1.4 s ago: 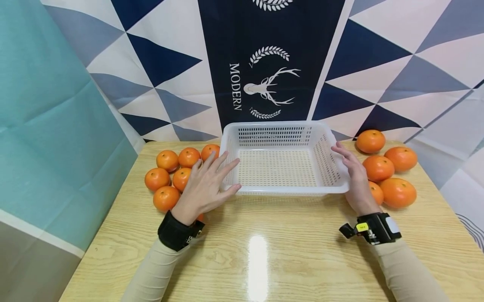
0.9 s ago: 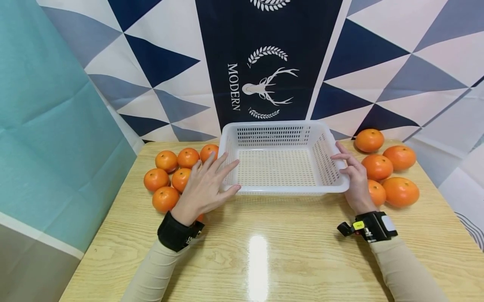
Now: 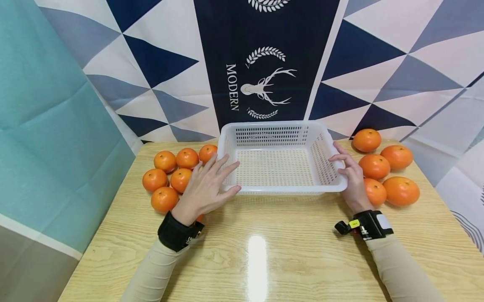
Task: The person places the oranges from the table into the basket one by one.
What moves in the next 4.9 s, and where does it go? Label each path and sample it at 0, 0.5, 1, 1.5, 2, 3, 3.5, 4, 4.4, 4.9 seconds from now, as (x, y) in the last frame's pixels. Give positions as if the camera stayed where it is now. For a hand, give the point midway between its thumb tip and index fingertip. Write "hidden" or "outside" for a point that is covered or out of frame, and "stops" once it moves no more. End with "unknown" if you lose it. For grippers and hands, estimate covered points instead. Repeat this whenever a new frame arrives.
orange: hidden (206, 194) (206, 194) (206, 194) (206, 192) (206, 192) (206, 188) (201, 178) (196, 166) (197, 165)
left hand: (246, 175) (233, 166) (218, 167) (217, 181) (222, 191) (220, 190) (219, 186) (213, 177) (209, 165) (210, 162)

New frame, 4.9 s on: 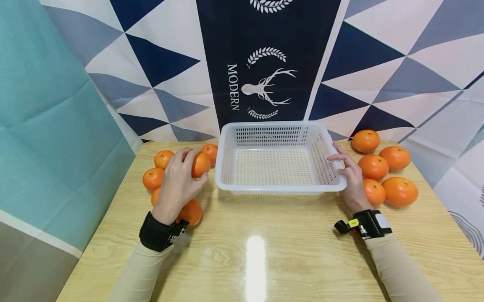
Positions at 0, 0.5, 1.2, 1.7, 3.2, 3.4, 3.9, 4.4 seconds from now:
orange: (198, 164) (211, 159) (237, 146) (256, 135) (292, 137) (296, 139) (303, 144) (304, 148)
left hand: (210, 162) (224, 156) (252, 144) (270, 134) (306, 138) (309, 139) (315, 143) (315, 148)

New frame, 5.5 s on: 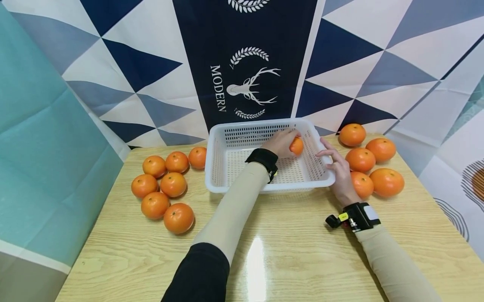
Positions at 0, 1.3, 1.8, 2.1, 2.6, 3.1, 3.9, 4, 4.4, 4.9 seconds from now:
left hand: (306, 146) (308, 132) (310, 124) (311, 125) (304, 128) (291, 131) (251, 126) (245, 124) (219, 127) (207, 137)

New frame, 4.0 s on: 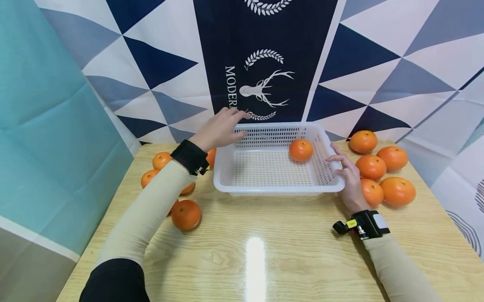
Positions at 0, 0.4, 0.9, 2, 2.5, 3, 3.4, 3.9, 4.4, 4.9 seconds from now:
orange: (209, 157) (209, 157) (209, 157) (208, 155) (208, 155) (209, 155) (209, 154) (208, 151) (205, 144) (204, 134)
left hand: (256, 125) (230, 127) (217, 137) (226, 153) (225, 156) (226, 157) (226, 156) (222, 152) (217, 144) (216, 134)

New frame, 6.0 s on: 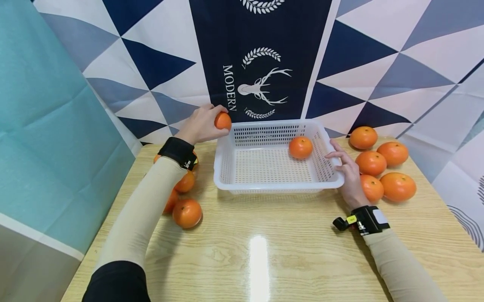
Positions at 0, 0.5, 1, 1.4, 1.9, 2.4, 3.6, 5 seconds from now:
orange: (221, 122) (242, 124) (265, 125) (273, 127) (275, 133) (272, 140) (270, 150) (269, 150)
left hand: (234, 121) (256, 123) (279, 126) (287, 127) (289, 134) (286, 142) (284, 152) (286, 145)

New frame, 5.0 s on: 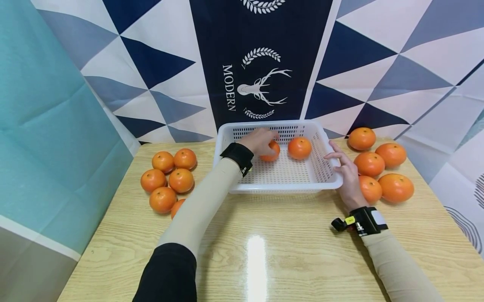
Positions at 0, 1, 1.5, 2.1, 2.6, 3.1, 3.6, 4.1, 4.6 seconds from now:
left hand: (285, 146) (286, 136) (269, 133) (253, 131) (231, 128) (204, 133) (185, 140) (179, 146) (178, 153)

